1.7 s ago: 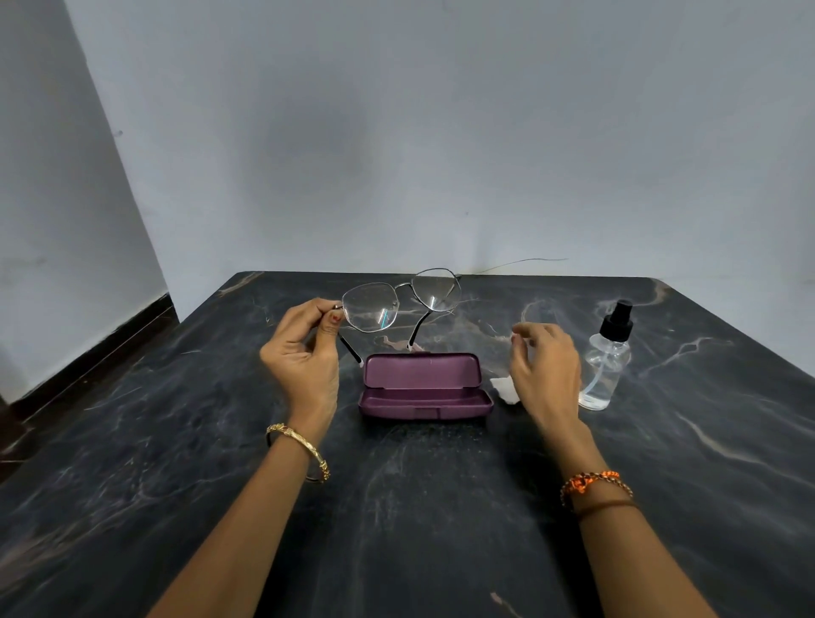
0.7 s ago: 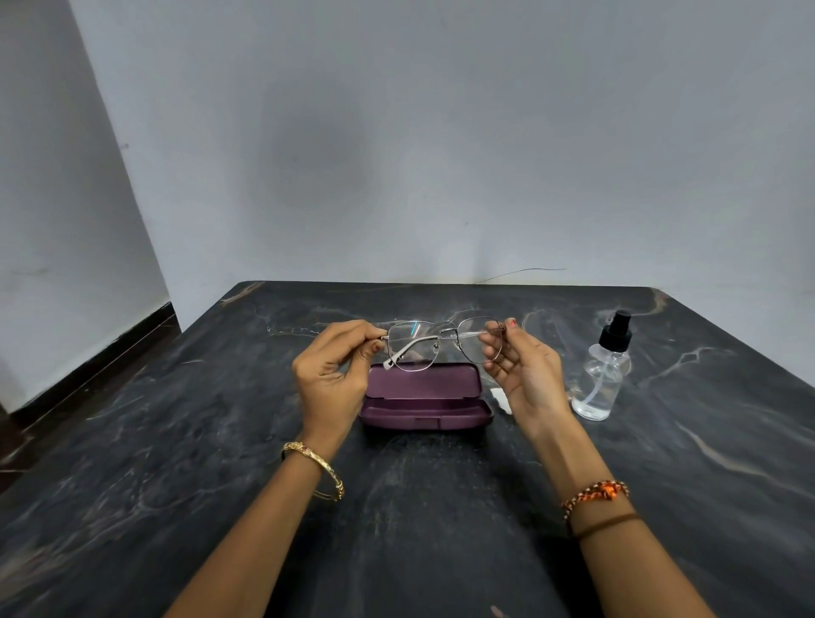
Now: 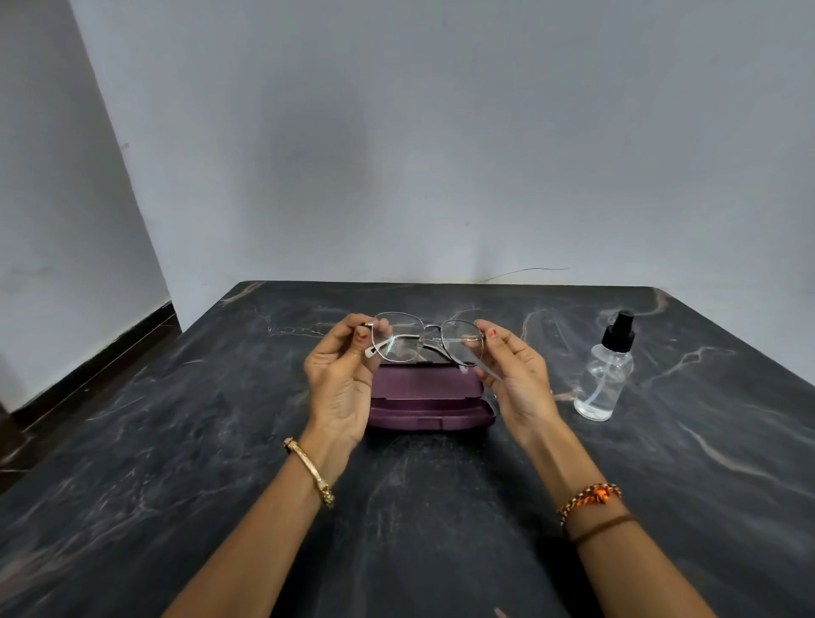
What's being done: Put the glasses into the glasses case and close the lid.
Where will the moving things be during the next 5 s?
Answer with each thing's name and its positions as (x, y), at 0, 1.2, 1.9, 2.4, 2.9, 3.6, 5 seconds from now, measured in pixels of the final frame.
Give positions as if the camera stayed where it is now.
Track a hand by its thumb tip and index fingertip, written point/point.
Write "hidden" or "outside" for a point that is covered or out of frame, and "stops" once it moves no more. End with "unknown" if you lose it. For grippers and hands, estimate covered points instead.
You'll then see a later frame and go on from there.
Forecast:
metal-framed glasses: (429, 339) (265, 444) (277, 453) stops
white glasses cloth: (510, 403) (510, 403) (510, 403) (510, 403) (510, 403) (516, 398) (471, 382)
left hand: (380, 334)/(375, 322) (195, 441)/(203, 419) (205, 455)/(217, 440) (233, 413)/(240, 390) (427, 350)/(426, 345) (439, 378)/(437, 374) (460, 372)/(457, 366)
right hand: (483, 331)/(473, 322) (333, 421)/(323, 432) (339, 425)/(335, 413) (375, 404)/(369, 392) (515, 376)/(510, 363) (531, 380)/(528, 359) (473, 366)/(463, 370)

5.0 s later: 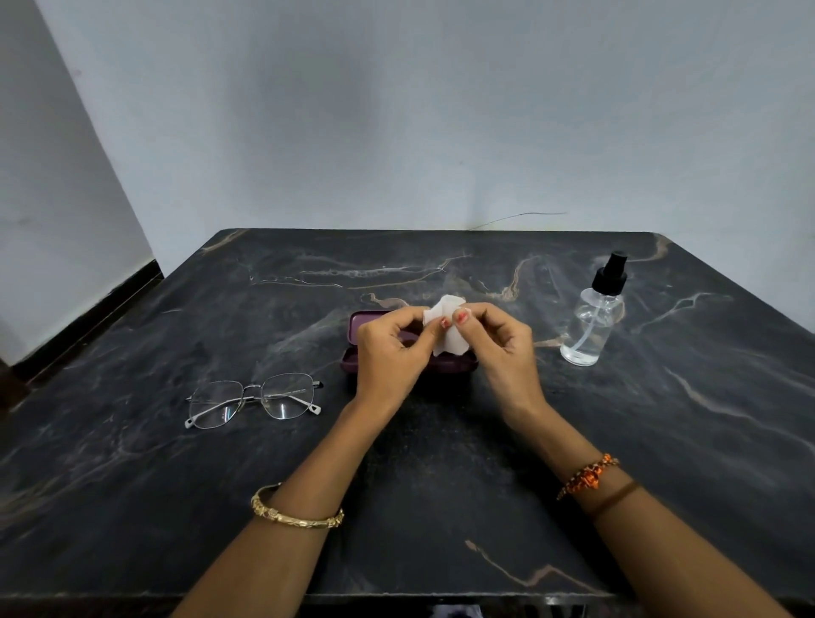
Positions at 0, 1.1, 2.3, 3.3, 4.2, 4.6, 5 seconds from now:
white glasses cloth: (448, 325) (411, 353) (410, 362) stops
left hand: (442, 317)/(439, 311) (369, 331)/(359, 340) (346, 350)/(366, 351) (357, 323)/(362, 325) (175, 387)/(194, 371) (179, 399)/(205, 388) (190, 402)/(204, 395)
right hand: (453, 310)/(443, 314) (452, 338)/(457, 339) (462, 346)/(457, 347) (457, 323)/(466, 339) (338, 396)/(342, 378) (338, 394)/(339, 387) (331, 395)/(334, 388)

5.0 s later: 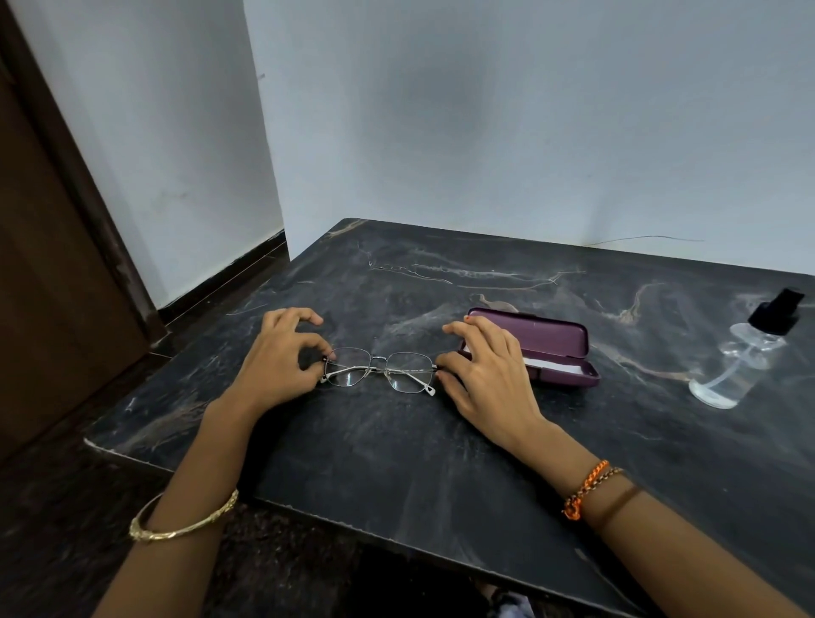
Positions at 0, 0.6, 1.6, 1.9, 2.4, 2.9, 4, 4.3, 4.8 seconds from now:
metal-framed glasses: (378, 371) (390, 360) (538, 331) (539, 336) (531, 353) (526, 357) (521, 360) stops
left hand: (320, 361)/(332, 357) (342, 350)/(347, 341) (487, 319)/(487, 312) (486, 322)/(473, 298) (478, 340)/(474, 329) (470, 342)/(479, 339) (484, 376)/(477, 339) (485, 378)/(472, 328) (484, 375)/(469, 305)
right hand: (442, 380)/(447, 374) (454, 366)/(460, 366) (595, 341)/(592, 342) (594, 350)/(594, 352) (584, 361)/(585, 363) (584, 363)/(586, 365) (584, 352)/(583, 351) (563, 364)/(589, 309) (549, 387)/(573, 315)

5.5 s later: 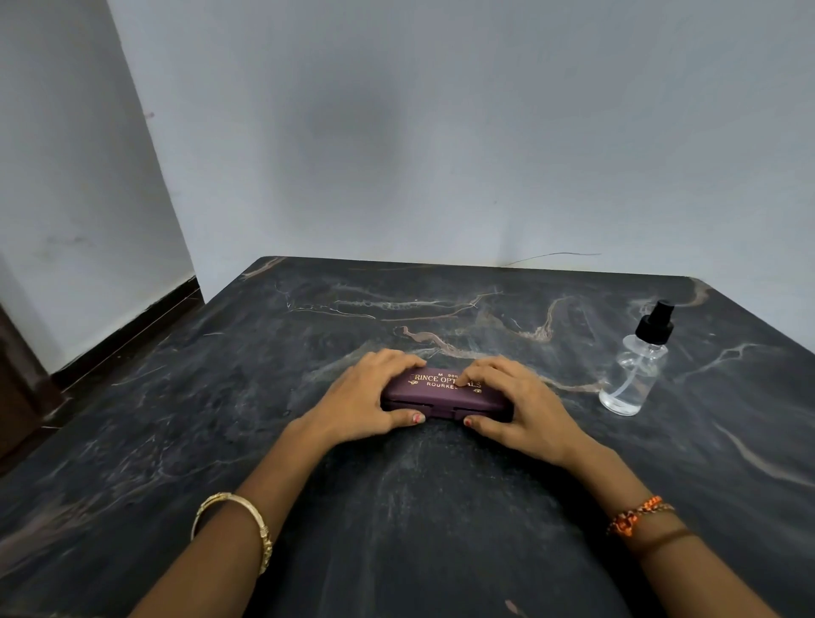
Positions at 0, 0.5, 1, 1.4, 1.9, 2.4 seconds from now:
left hand: (425, 412)/(427, 355) (435, 409)/(442, 352) (432, 405)/(441, 353) (433, 404)/(442, 352) (432, 400)/(428, 346) (425, 376)/(402, 328)
right hand: (463, 420)/(455, 379) (457, 415)/(445, 362) (460, 410)/(446, 360) (461, 407)/(446, 360) (456, 404)/(447, 356) (463, 392)/(468, 335)

